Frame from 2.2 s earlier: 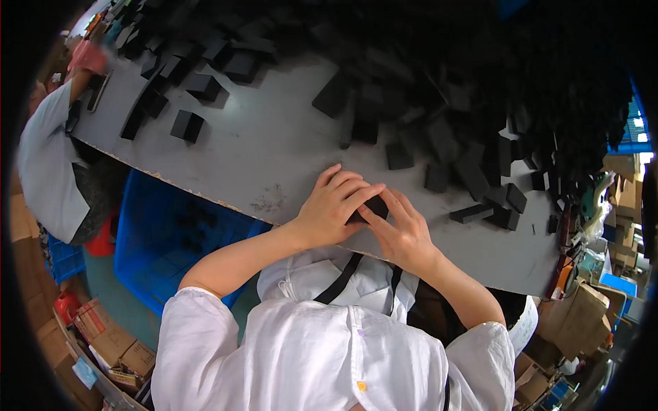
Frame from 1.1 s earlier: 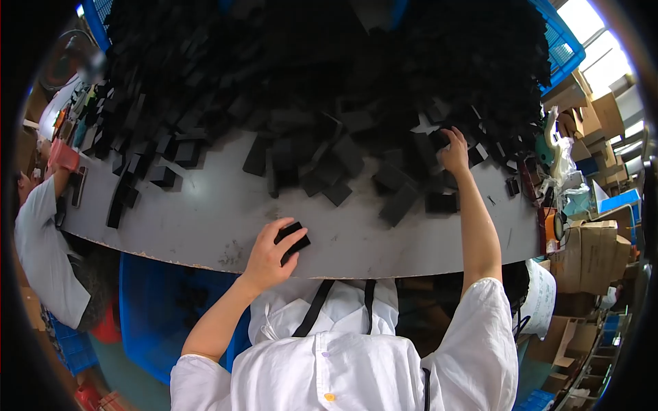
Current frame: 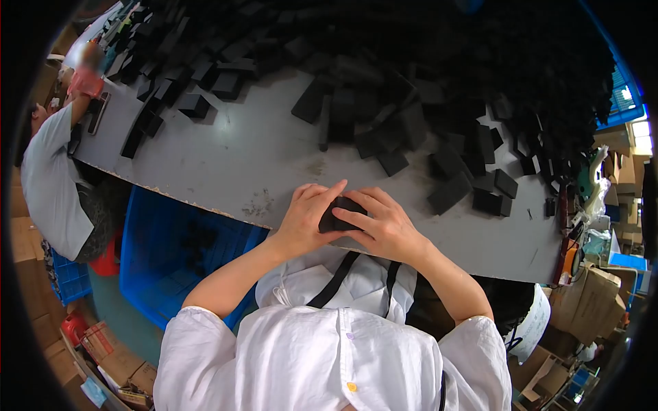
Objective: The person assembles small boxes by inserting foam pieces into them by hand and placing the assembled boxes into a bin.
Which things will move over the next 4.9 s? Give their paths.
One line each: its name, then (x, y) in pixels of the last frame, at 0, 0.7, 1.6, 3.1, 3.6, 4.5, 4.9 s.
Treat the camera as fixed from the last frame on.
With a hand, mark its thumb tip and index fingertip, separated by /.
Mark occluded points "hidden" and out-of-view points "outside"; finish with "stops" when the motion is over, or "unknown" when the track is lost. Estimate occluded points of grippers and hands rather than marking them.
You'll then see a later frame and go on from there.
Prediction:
small black box: (330, 218) (345, 214) (377, 222) (342, 217) (352, 217) (339, 225) (258, 233)
left hand: (346, 229)/(349, 182) (349, 234)/(353, 190) (366, 236)/(380, 217) (353, 231)/(360, 188) (356, 233)/(364, 194) (345, 239)/(337, 206) (253, 231)/(270, 210)
right hand: (353, 232)/(339, 212) (361, 235)/(355, 205) (518, 292)/(520, 294) (376, 237)/(359, 218) (365, 234)/(350, 224) (363, 230)/(360, 203) (405, 201)/(417, 174)

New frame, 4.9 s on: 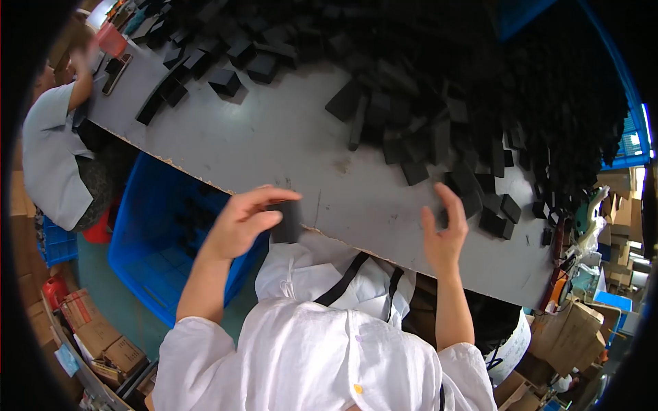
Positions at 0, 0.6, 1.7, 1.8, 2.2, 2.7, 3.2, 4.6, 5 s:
small black box: (173, 92) (192, 88) (359, 215) (363, 217) (372, 216) (371, 224) (367, 212) hidden hidden
small black box: (225, 82) (225, 82) (225, 82) (225, 82) (225, 82) (225, 82) (225, 82) (225, 82) (283, 162)
left hand: (279, 218)/(298, 199) (202, 98)/(189, 75) (362, 231)/(375, 184) (368, 234)/(379, 185) (362, 235)/(388, 205) (366, 227)/(381, 190) (366, 231)/(382, 205) (264, 130)/(265, 74) (288, 153)/(293, 135)
right hand: (425, 210)/(439, 187) (523, 166)/(530, 161) (357, 238)/(366, 204) (353, 240)/(363, 207) (497, 148)/(505, 142) (507, 137)/(520, 139) (410, 215)/(424, 193) (414, 181)/(427, 162) (410, 177)/(428, 163)

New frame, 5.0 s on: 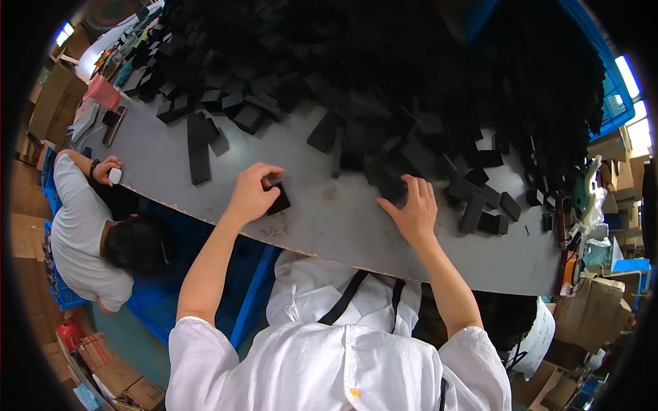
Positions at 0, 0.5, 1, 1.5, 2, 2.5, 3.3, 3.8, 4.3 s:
small black box: (276, 197) (344, 232) (389, 239) (378, 242) (384, 240) (382, 237) (385, 235) (377, 237) (371, 235)
left hand: (279, 189)/(282, 172) (344, 245)/(356, 226) (386, 250)/(406, 220) (375, 261)/(397, 228) (382, 253)/(399, 224) (384, 247)/(395, 220) (387, 246)/(404, 232) (383, 249)/(401, 235) (374, 249)/(394, 233)
right hand: (393, 194)/(407, 178) (420, 185)/(417, 180) (490, 190)/(495, 179) (555, 160)/(562, 164) (521, 146)/(523, 147) (530, 160)/(533, 158) (536, 240)/(549, 232) (467, 115)/(472, 99) (520, 168)/(523, 157)

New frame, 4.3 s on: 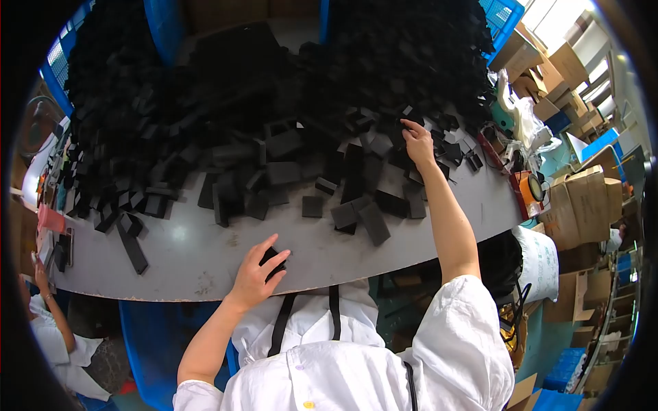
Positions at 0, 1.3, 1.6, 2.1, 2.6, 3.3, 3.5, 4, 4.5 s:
small black box: (271, 263) (262, 262) (256, 260) (266, 260) hidden hidden hidden hidden hidden
black foam piece: (313, 207) (308, 228) (295, 231) (273, 258) hidden hidden hidden hidden hidden
left hand: (284, 273)/(289, 253) (271, 278)/(278, 254) (268, 273)/(248, 236) (279, 269)/(263, 233) (206, 272)/(195, 249) (249, 247)/(246, 233) (244, 247)/(242, 232) unknown
right hand: (407, 130)/(406, 118) (306, 234)/(307, 219) (297, 243)/(287, 219) (282, 271)/(264, 257) (375, 55)/(383, 48) (385, 71)/(391, 66) (423, 92)/(428, 88) unknown

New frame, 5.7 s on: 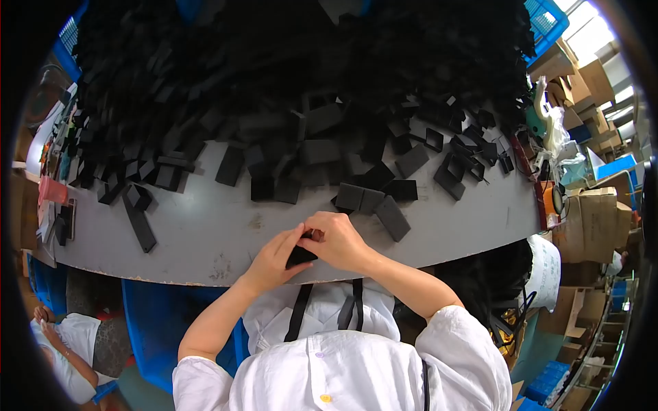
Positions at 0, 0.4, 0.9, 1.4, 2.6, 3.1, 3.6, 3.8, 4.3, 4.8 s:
small black box: (301, 253) (305, 251) (295, 249) (285, 251) (318, 305) hidden hidden hidden hidden hidden
black foam piece: hidden (444, 176) (348, 247) (311, 241) hidden hidden hidden hidden hidden hidden
left hand: (309, 262)/(306, 224) (308, 261)/(312, 228) (297, 265)/(311, 246) (289, 266)/(273, 230) (314, 312)/(321, 296) (272, 253)/(279, 248) (326, 319)/(333, 308) (333, 291)/(338, 271) (334, 300)/(338, 285) (190, 187)/(174, 172)
right hand: (304, 240)/(303, 228) (441, 174)/(443, 166) (358, 223)/(355, 215) (317, 254)/(308, 230) (330, 300)/(321, 294) (349, 218)/(344, 208) (364, 228)/(363, 215) (389, 259)/(390, 253) (340, 271)/(338, 252) (309, 264)/(309, 250)

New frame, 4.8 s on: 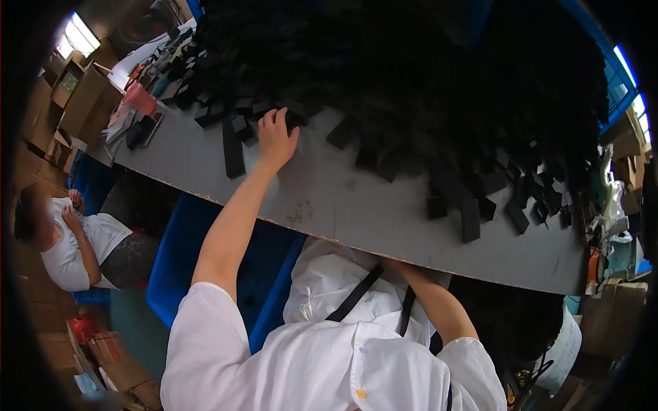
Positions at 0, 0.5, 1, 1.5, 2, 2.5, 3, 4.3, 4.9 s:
small black box: (292, 120) (345, 206) (376, 215) (382, 214) (368, 218) (362, 219) (368, 221) (400, 218) (398, 221)
black foam piece: hidden hidden hidden (490, 158) (409, 211) (374, 214) (378, 218) hidden hidden
left hand: (304, 133)/(295, 114) (343, 217)/(344, 197) (374, 231)/(385, 191) (382, 234)/(400, 208) (371, 233)/(373, 195) (373, 232)/(371, 188) (362, 235)/(376, 197) (396, 234)/(411, 196) (388, 230)/(414, 220)
right hand: (376, 247)/(380, 236) (392, 259)/(394, 239) (419, 213)/(415, 192) (489, 156)/(494, 149) (415, 212)/(421, 197) (378, 231)/(369, 211) (386, 234)/(379, 209) (427, 196)/(425, 192) (487, 182)/(496, 167)

